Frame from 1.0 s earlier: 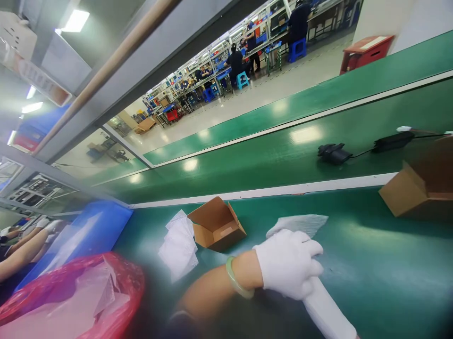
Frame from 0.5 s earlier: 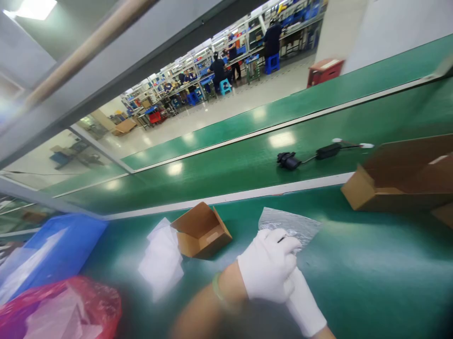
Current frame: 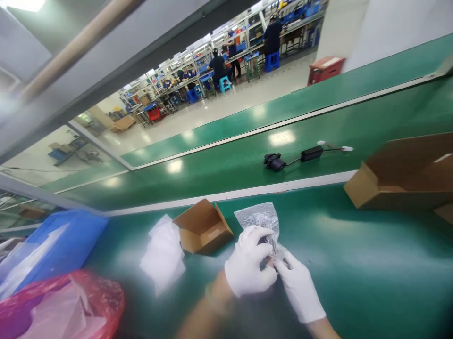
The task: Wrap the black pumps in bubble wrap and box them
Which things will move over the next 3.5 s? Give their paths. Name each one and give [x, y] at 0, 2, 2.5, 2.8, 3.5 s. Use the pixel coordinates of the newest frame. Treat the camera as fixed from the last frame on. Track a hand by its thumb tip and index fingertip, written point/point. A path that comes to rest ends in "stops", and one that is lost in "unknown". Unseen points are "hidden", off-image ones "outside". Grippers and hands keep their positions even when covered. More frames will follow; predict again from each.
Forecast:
black pump with cable: [268, 256] [218, 265] [206, 219] [218, 215] hidden
bubble wrap bag: [259, 224] [213, 219] [189, 203] [211, 205] [213, 211]
left hand: [269, 269]/[275, 264] [232, 282]/[217, 249] [210, 230]/[201, 207] [211, 225]/[203, 211] [217, 231]/[202, 211]
right hand: [274, 253]/[268, 244] [227, 240]/[221, 216] [204, 205]/[193, 196] [224, 202]/[212, 198] [215, 228]/[215, 210]

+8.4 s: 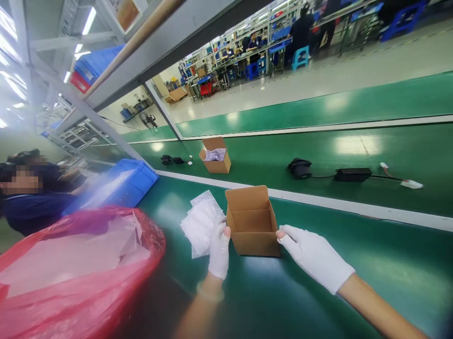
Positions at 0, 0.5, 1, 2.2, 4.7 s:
black pump with cable: [301, 169] [285, 166] [304, 175] outside outside
right hand: [275, 232]/[286, 251] [280, 177]/[295, 164] [304, 189]/[311, 179] outside/[414, 306] outside

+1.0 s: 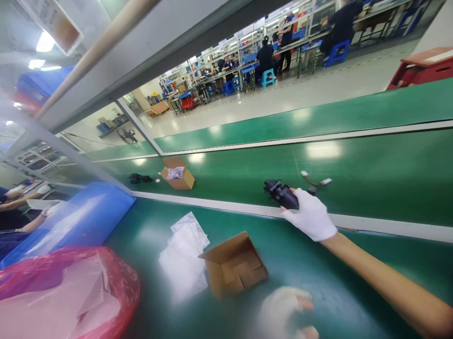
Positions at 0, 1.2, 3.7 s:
black pump with cable: [282, 194] outside outside
left hand: [320, 323]/[302, 286] outside [323, 316]/[320, 317]
right hand: [284, 206]/[289, 195] outside/[405, 337] outside

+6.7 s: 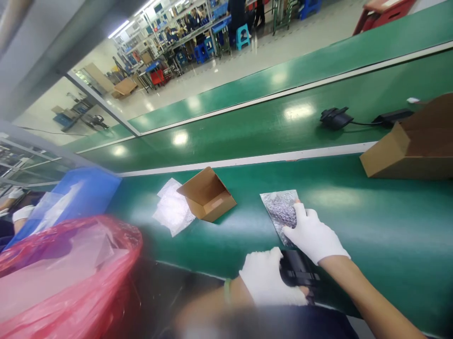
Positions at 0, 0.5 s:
bubble wrap bag: [282, 215] [309, 216]
left hand: [312, 293]/[285, 266] [326, 308]/[282, 237]
right hand: [284, 221]/[294, 202] [311, 226]/[309, 204]

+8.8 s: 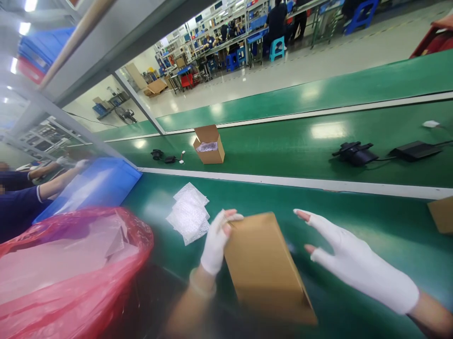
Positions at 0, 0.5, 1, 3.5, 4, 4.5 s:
small brown cardboard box: [268, 268] [250, 220] [242, 203] stops
black pump with cable: [355, 154] [355, 154] [310, 149] [288, 252] [282, 267] [276, 285]
bubble wrap bag: hidden hidden hidden [186, 217] [186, 213] [224, 233]
left hand: [233, 229]/[239, 216] [229, 217]/[227, 225] [229, 230]/[236, 235] [271, 262]/[269, 247] [192, 229]/[195, 230] [239, 251]/[243, 252]
right hand: [304, 253]/[290, 225] [269, 204]/[273, 213] [306, 155]/[324, 156] [295, 269]/[291, 250] unknown

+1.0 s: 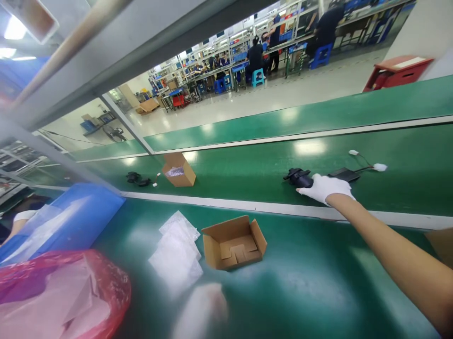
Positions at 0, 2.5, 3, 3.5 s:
black pump with cable: [300, 179] [294, 317] outside outside
bubble wrap bag: hidden [169, 267] [170, 256] [215, 294]
left hand: [221, 279]/[230, 283] [276, 336]/[271, 304] [178, 274]/[181, 274] [234, 309]/[240, 311]
right hand: [297, 182]/[313, 182] [303, 330]/[296, 301] unknown

